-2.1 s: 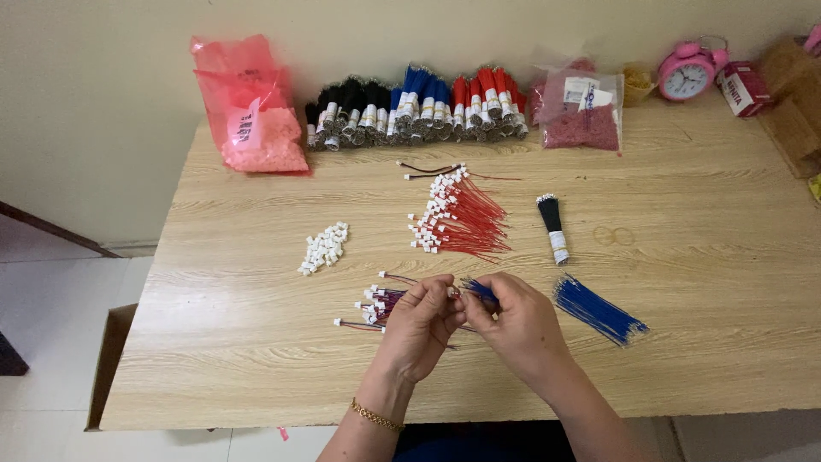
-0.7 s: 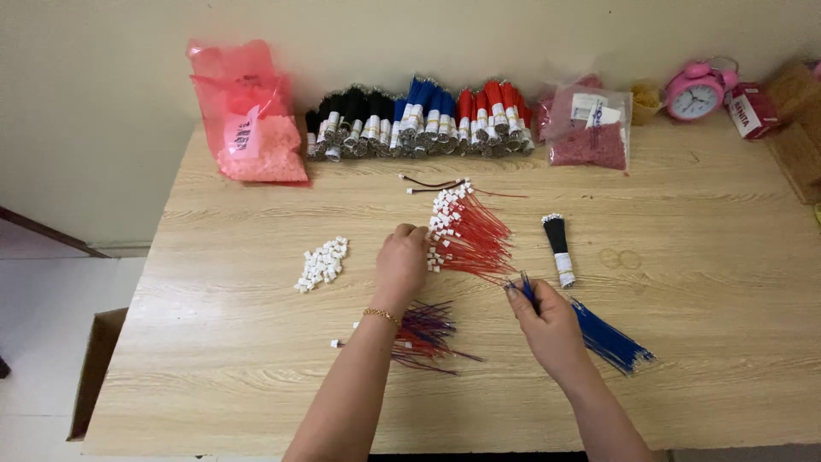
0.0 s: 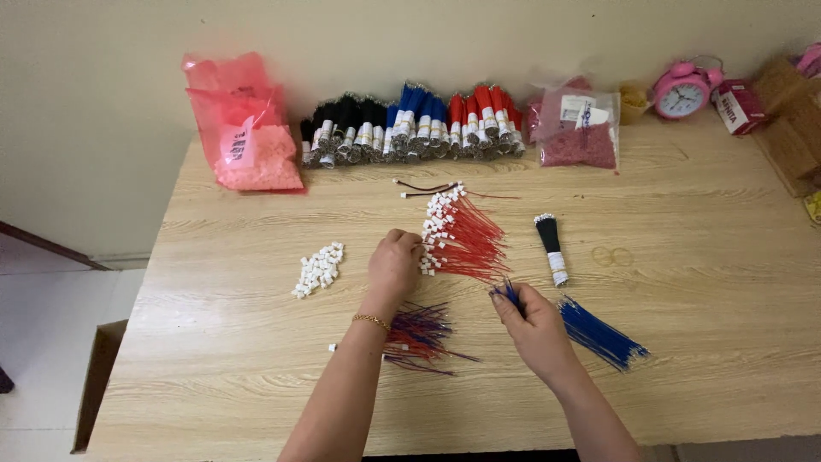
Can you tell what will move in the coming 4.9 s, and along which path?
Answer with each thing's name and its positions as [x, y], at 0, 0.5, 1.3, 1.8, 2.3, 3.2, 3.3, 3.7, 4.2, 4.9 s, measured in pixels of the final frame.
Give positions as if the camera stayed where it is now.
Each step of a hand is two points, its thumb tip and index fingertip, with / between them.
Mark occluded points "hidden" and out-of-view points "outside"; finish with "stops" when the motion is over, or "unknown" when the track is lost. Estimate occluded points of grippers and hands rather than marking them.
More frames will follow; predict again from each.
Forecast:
small bunch of blue wires: [512, 296] [510, 300] [511, 317] [506, 328] [501, 327] [514, 298] [520, 301] [519, 295] [504, 298] [512, 322]
red wire with white connector: hidden [432, 252] [477, 325] [472, 321] [470, 323] hidden hidden hidden hidden hidden
red wire with white connector: hidden hidden hidden hidden hidden hidden hidden [447, 250] [466, 280] [488, 341]
left hand: [424, 251]/[421, 244] [433, 254]/[426, 247] [472, 318]/[476, 318] [457, 316]/[466, 302] [462, 322]/[464, 304] [423, 270]/[425, 261] [437, 257]/[439, 249] [445, 252]/[443, 247] [456, 285]/[463, 273] [476, 316]/[481, 314]
right hand: [496, 299]/[493, 301] [494, 303]/[492, 305] [490, 326]/[487, 318] [484, 328]/[486, 330] [485, 332]/[488, 335] [505, 302]/[503, 307] [507, 304]/[505, 304] [508, 300]/[505, 297] [490, 299]/[487, 305] [490, 322]/[488, 320]

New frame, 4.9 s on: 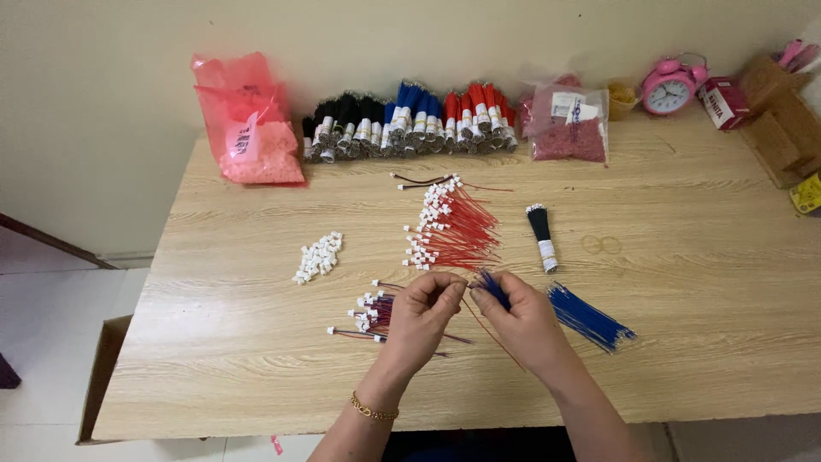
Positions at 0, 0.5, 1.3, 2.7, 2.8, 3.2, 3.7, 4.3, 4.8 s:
small bunch of blue wires: [494, 289] [491, 290] [485, 296] [481, 294] [480, 294] [467, 301] [519, 257] [496, 256] [481, 276]
red wire with white connector: [472, 308] [460, 289] [461, 295] [462, 297] [462, 296] [450, 299] hidden hidden hidden
red wire with white connector: hidden hidden hidden hidden hidden hidden hidden [413, 231] [453, 263]
left hand: [461, 285]/[465, 284] [448, 287]/[455, 278] [451, 292]/[458, 286] [452, 296]/[459, 291] [455, 297]/[459, 292] [447, 299]/[451, 295] [393, 261]/[391, 252] [403, 240]/[404, 230] [443, 273]/[444, 259]
right hand: [473, 289]/[472, 288] [475, 297]/[474, 298] [473, 298]/[475, 296] [473, 301]/[479, 301] [474, 301]/[480, 301] [460, 309]/[461, 300] [514, 260]/[511, 263] [490, 259]/[482, 260] [471, 280]/[468, 278]

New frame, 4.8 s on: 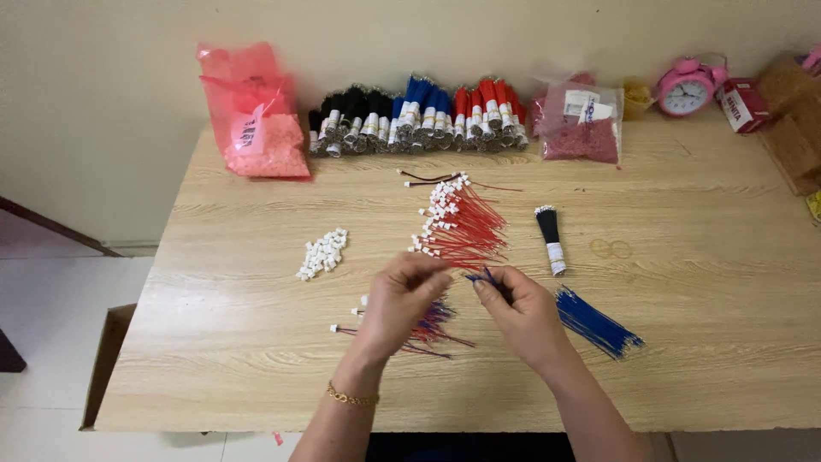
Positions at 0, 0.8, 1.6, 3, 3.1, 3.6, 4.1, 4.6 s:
small bunch of blue wires: [488, 280] [501, 295] [504, 298] [523, 269] [523, 268] [509, 273] [505, 275] [521, 283]
red wire with white connector: [459, 267] [492, 281] [470, 294] [404, 287] hidden hidden hidden hidden
red wire with white connector: hidden hidden hidden hidden hidden [433, 245] [450, 245] [468, 258]
left hand: [449, 277]/[450, 263] [468, 288]/[469, 293] [460, 298]/[461, 280] [396, 288]/[396, 283] [410, 272]/[412, 265] [426, 252]/[432, 247] [433, 243]/[435, 236] [450, 260]/[453, 250]
right hand: [477, 284]/[475, 282] [480, 299]/[478, 292] [486, 303]/[485, 304] [520, 273]/[514, 272] [519, 271]/[511, 278] [505, 278]/[501, 284] [495, 278]/[489, 279] [500, 280]/[498, 273]

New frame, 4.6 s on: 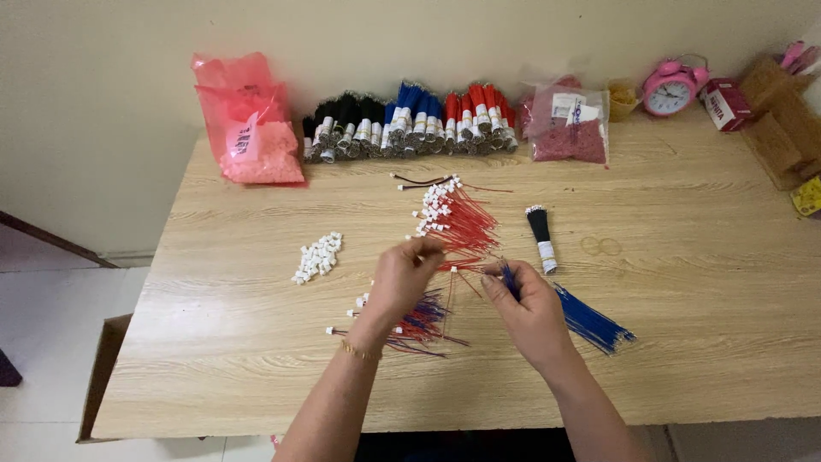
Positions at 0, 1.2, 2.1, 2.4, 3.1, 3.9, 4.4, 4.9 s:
small bunch of blue wires: [509, 278] [500, 295] [484, 299] [487, 302] [481, 309] [498, 273] [493, 275] [477, 286]
red wire with white connector: [459, 257] [459, 275] [457, 297] [461, 298] [460, 307] hidden hidden hidden
red wire with white connector: [450, 287] [450, 287] [450, 287] [450, 287] [450, 287] [462, 277] [468, 272] [473, 321]
left hand: [441, 259]/[444, 249] [429, 281]/[435, 273] [448, 299]/[451, 288] [451, 302]/[454, 290] [458, 309]/[459, 296] [457, 273]/[449, 266] [449, 257]/[446, 248] [460, 288]/[461, 282]
right hand: [489, 276]/[487, 270] [482, 301]/[483, 306] [470, 302]/[475, 302] [475, 305]/[478, 304] [465, 313]/[470, 309] [498, 279]/[496, 286] [491, 282]/[485, 289] [473, 292]/[468, 290]

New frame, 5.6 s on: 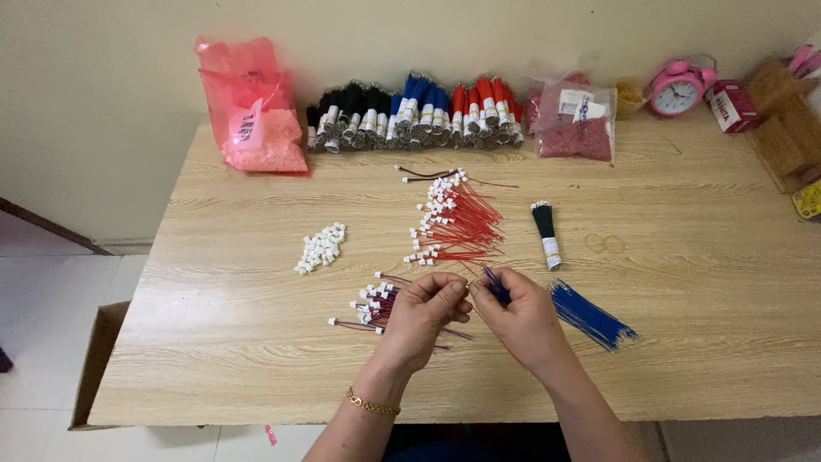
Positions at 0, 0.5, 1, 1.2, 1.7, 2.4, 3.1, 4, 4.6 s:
small bunch of blue wires: [496, 286] [495, 288] [491, 287] [491, 285] [483, 289] [469, 286] [492, 269] stops
red wire with white connector: [468, 287] [462, 288] [458, 284] [459, 284] [458, 285] [437, 285] hidden hidden hidden
left hand: [461, 284]/[464, 283] [451, 284]/[461, 277] [447, 283]/[448, 270] [447, 282]/[451, 270] [449, 283]/[451, 273] [427, 293]/[428, 287] [443, 244]/[439, 243] [441, 247]/[437, 246] [448, 250]/[458, 243]
right hand: [474, 287]/[475, 284] [474, 295]/[474, 294] [471, 290]/[472, 292] [473, 290]/[473, 292] [468, 294]/[475, 294] [454, 286]/[454, 303] [493, 275]/[490, 274] [498, 276]/[490, 276] [494, 278]/[491, 288]

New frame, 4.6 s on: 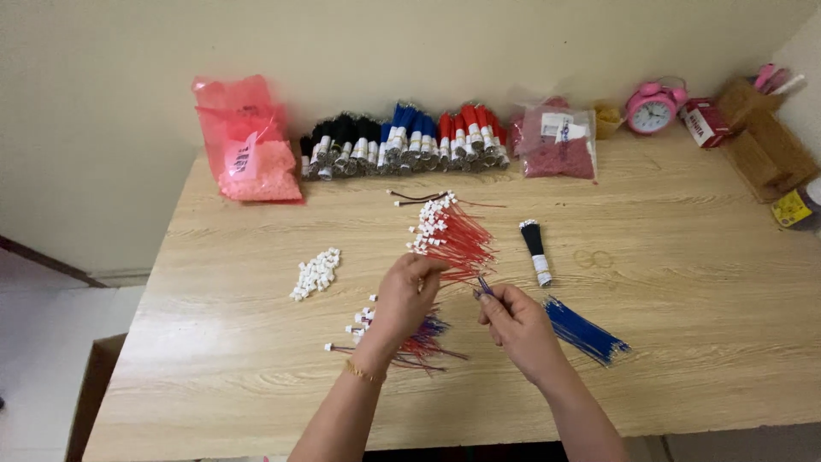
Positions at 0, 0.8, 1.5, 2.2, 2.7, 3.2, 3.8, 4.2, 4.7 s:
small bunch of blue wires: [485, 289] [486, 302] [489, 308] [487, 318] [485, 320] [481, 322] [523, 277] [488, 290] [483, 295]
red wire with white connector: [455, 271] [467, 308] [456, 302] [464, 323] [456, 322] [461, 322] [403, 312] hidden hidden
left hand: [438, 273]/[448, 265] [460, 308]/[461, 313] [441, 308]/[445, 298] [453, 319]/[451, 323] [445, 324]/[447, 315] [456, 328]/[454, 319] [383, 310]/[380, 307] [432, 272]/[429, 271] [426, 266]/[426, 269]
right hand: [484, 298]/[481, 308] [476, 309]/[479, 321] [475, 317]/[474, 309] [473, 325]/[474, 321] [471, 328]/[471, 328] [469, 331]/[471, 324] [515, 283]/[506, 288] [487, 298]/[484, 292] [486, 302]/[480, 300]

